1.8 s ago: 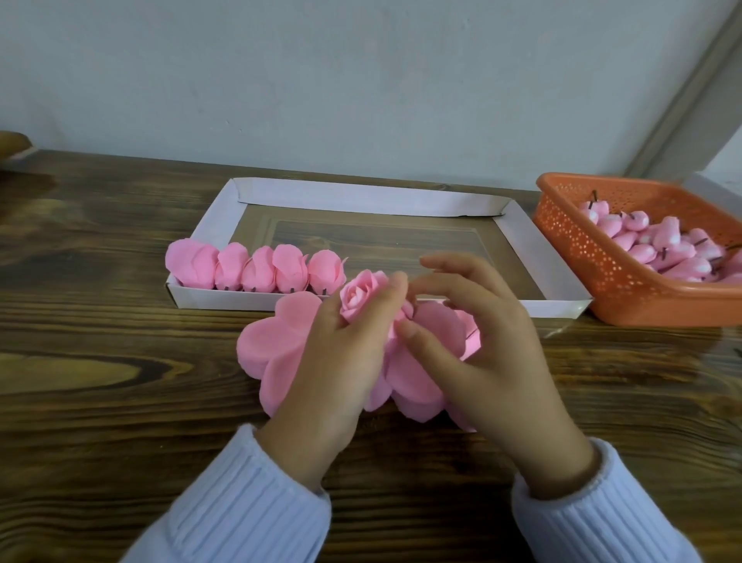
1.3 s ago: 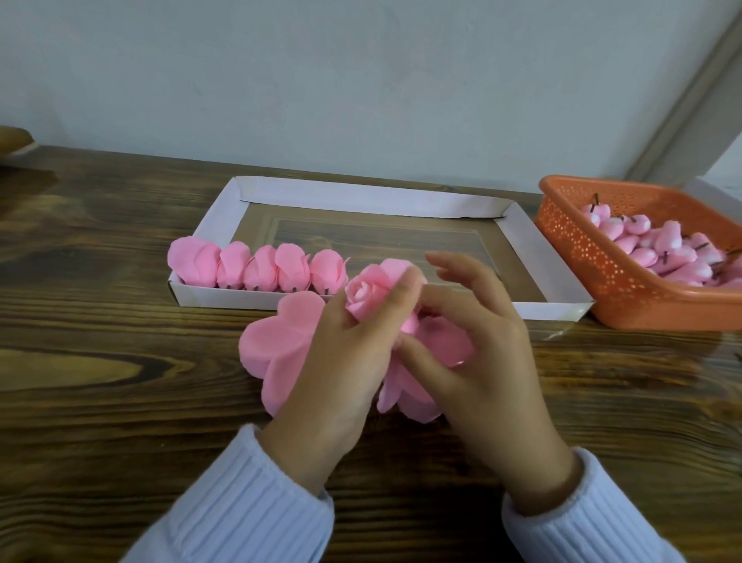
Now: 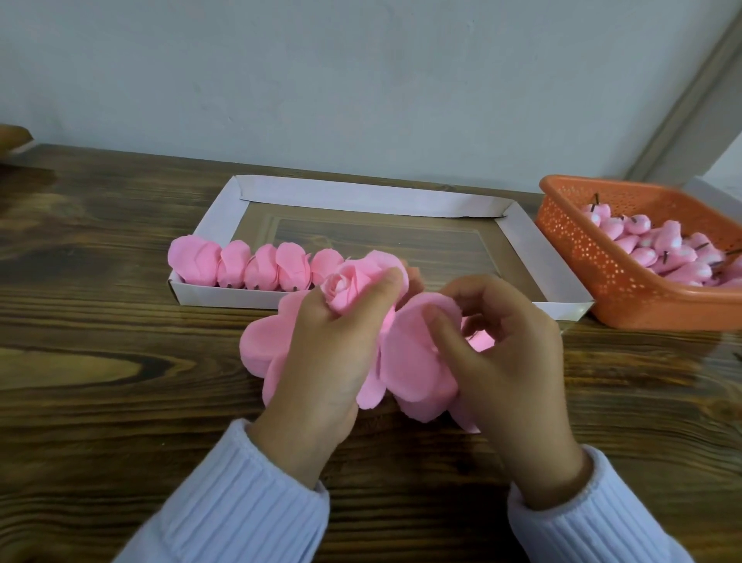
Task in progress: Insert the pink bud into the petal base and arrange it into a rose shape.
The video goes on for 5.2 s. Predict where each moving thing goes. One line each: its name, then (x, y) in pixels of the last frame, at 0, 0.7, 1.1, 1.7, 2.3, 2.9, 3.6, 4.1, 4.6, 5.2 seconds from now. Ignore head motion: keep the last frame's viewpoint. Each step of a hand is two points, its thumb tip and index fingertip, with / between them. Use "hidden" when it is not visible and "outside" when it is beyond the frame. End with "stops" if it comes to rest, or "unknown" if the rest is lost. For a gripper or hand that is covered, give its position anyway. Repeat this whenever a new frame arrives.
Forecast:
pink foam rose: (362, 287) (384, 300) (399, 308) (406, 314) (403, 311) (413, 317) (400, 308) (415, 312) stops
left hand: (397, 277)/(422, 284) (422, 298)/(433, 299) (444, 328)/(444, 304) (428, 334)/(451, 296) (436, 323)/(440, 292) (442, 333)/(447, 307) (435, 318)/(433, 300) (441, 333)/(447, 311) (447, 341)/(450, 311) (443, 323)/(439, 287)
right hand: (424, 308)/(428, 300) (460, 289)/(457, 267) (430, 305)/(408, 289) (424, 314)/(417, 302) (429, 308)/(412, 299) (431, 303)/(437, 278) (436, 306)/(439, 308) (419, 311)/(419, 268) (429, 305)/(429, 261) (445, 302)/(446, 286)

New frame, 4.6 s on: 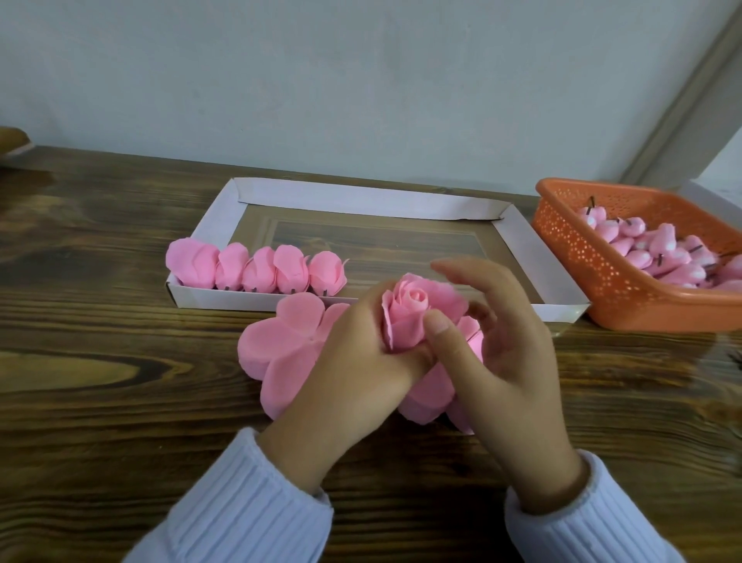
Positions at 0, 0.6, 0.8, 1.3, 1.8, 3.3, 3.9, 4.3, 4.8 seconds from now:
pink foam rose: (413, 311) (412, 309) (410, 311) (410, 312) (410, 316) (394, 307) (347, 282) (380, 287) (398, 295)
left hand: (444, 342)/(448, 313) (440, 325)/(437, 289) (445, 323)/(440, 288) (433, 319)/(444, 327) (439, 338)/(440, 313) (434, 315)/(428, 304) (387, 262)/(379, 280) (401, 280)/(404, 273) (421, 290)/(427, 270)
right hand: (427, 307)/(426, 264) (442, 304)/(443, 288) (432, 304)/(419, 299) (393, 330)/(408, 272) (412, 319)/(407, 302) (443, 290)/(445, 294) (401, 329)/(405, 322) (426, 314)/(432, 325) (437, 306)/(451, 297)

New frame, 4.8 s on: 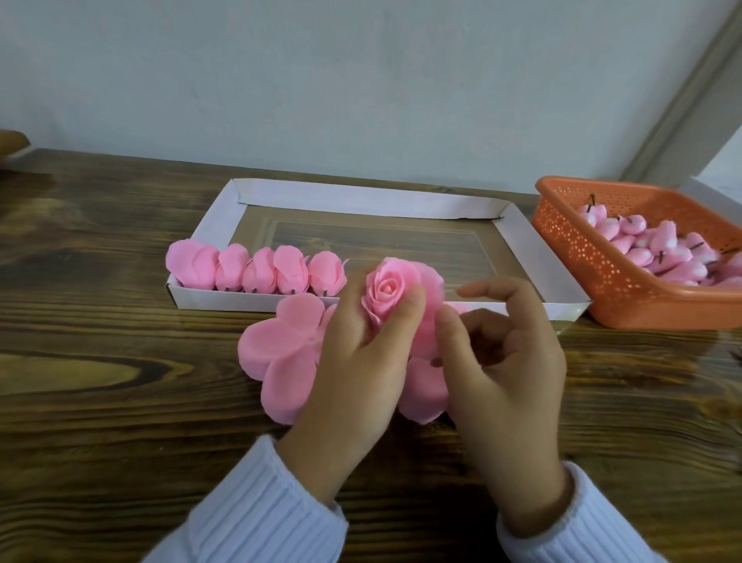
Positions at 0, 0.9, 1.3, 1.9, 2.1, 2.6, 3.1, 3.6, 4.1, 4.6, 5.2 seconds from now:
pink foam rose: (398, 295) (415, 311) (417, 341) (373, 301) (391, 302) (379, 307) (364, 311) (370, 310) (360, 309) (350, 309) (377, 317)
left hand: (420, 290)/(426, 269) (460, 342)/(445, 294) (448, 374)/(451, 341) (433, 285)/(433, 262) (462, 319)/(464, 285) (449, 301)/(454, 296) (441, 299)/(442, 309) (449, 302)/(448, 300) (422, 277)/(426, 325) (400, 266)/(393, 285) (394, 252)/(416, 271)
right hand: (437, 306)/(451, 297) (450, 315)/(436, 283) (434, 317)/(390, 309) (404, 327)/(374, 294) (408, 328)/(377, 331) (408, 322)/(381, 340) (388, 334)/(367, 294) (399, 334)/(368, 311) (384, 351)/(370, 329) (385, 346)/(390, 373) (363, 351)/(372, 305)

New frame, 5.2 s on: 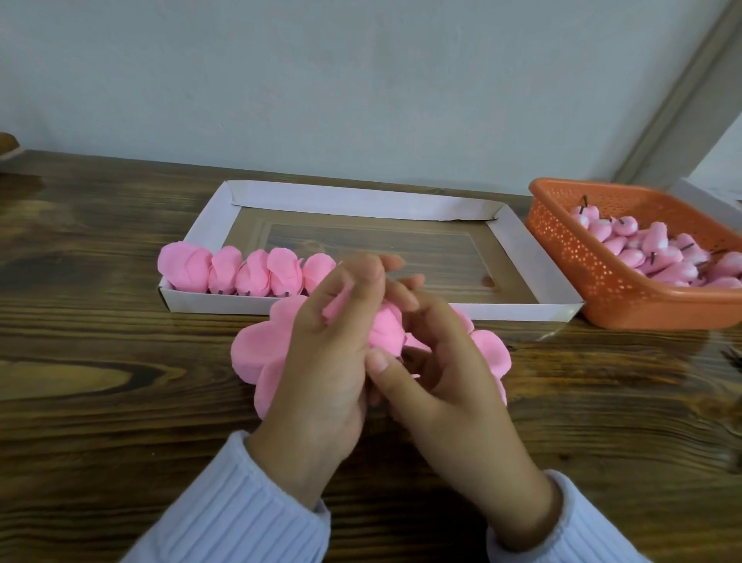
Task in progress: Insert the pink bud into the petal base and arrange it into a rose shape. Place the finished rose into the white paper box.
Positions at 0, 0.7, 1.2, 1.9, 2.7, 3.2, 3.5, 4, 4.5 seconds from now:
pink foam rose: (371, 319) (349, 314) (347, 323) (369, 308) (355, 316) (347, 304) (374, 255) (350, 277) (356, 275)
left hand: (387, 254)/(409, 273) (342, 251)/(368, 274) (338, 252)/(343, 262) (452, 298)/(458, 293) (388, 262)/(403, 310) (315, 236)/(330, 214) (225, 264)/(266, 244) (249, 267)/(281, 254) (286, 265)/(308, 260)
right hand: (356, 354)/(365, 308) (388, 332)/(386, 358) (384, 340)/(385, 373) (389, 329)/(368, 342) (366, 357)/(364, 325) (344, 329)/(335, 313) (367, 260)/(376, 261) (345, 279)/(355, 284) (446, 200)/(451, 210)

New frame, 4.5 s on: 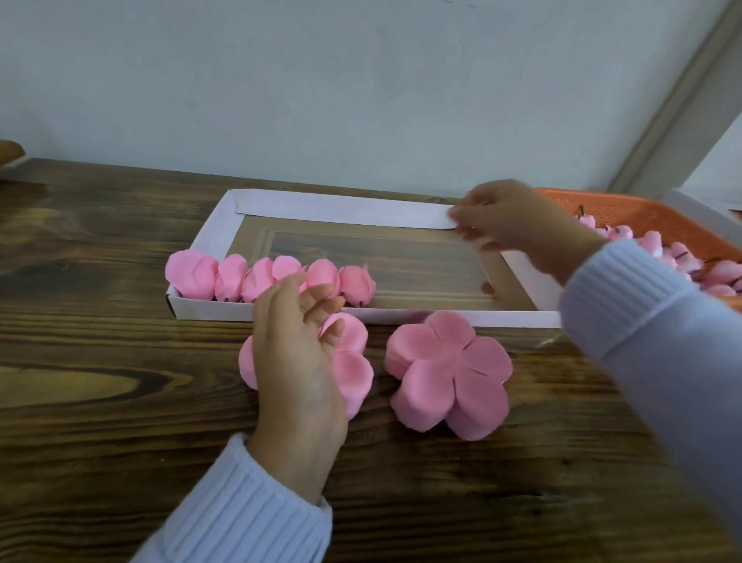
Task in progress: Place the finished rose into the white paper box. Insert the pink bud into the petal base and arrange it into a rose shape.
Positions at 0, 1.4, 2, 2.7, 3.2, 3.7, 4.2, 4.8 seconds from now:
pink bud with stem: hidden hidden (597, 244) (484, 327) (485, 328) (484, 327) (517, 311) (508, 304)
pink five-petal base: (450, 366) (450, 366) (450, 366) (450, 366) (450, 366) (451, 364) (474, 338) (437, 347)
left hand: (294, 273)/(316, 269) (342, 291)/(343, 275) (349, 289)/(351, 272) (358, 286)/(361, 276) (359, 287)/(361, 278) (358, 290)/(363, 281) (373, 290)/(374, 276) (435, 322)/(450, 321)
right hand: (447, 210)/(452, 220) (643, 272)/(660, 275) (536, 236)/(579, 186) (447, 322)/(449, 303) (449, 325)/(454, 315) (449, 325)/(451, 305) (465, 302)/(473, 285) (443, 289)/(462, 256)

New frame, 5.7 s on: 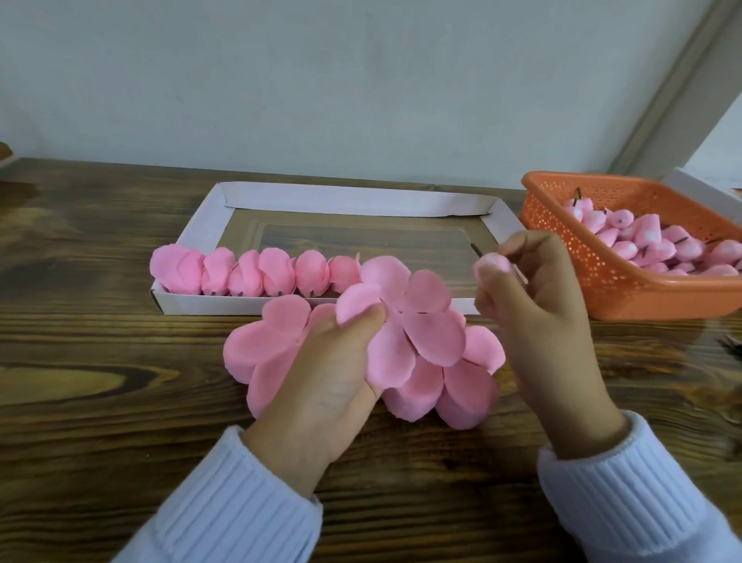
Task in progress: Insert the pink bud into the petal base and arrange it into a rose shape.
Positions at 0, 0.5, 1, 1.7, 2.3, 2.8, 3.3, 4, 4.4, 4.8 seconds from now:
pink bud with stem: (494, 270) (434, 306) (422, 302) (399, 321) (404, 339) (387, 324) (402, 340) (399, 332) (408, 338) (423, 341)
pink five-petal base: (400, 318) (387, 308) (406, 319) (405, 325) (427, 354) (420, 352) (424, 358) (424, 345) (425, 349) (439, 353)
left hand: (388, 303)/(411, 309) (371, 303)/(400, 292) (416, 317)/(430, 291) (442, 334)/(434, 306) (443, 349)/(459, 330) (428, 328)/(427, 329) (452, 347)/(465, 327) (426, 355)/(429, 356) (427, 368)/(440, 350) (449, 363)/(443, 284)
right hand: (482, 258)/(496, 254) (414, 318)/(420, 287) (401, 325)/(435, 253) (386, 345)/(391, 312) (411, 305)/(408, 306) (425, 301)/(428, 305) (418, 317)/(412, 313) (403, 337)/(410, 287) (385, 350)/(396, 292) (410, 348)/(414, 288)

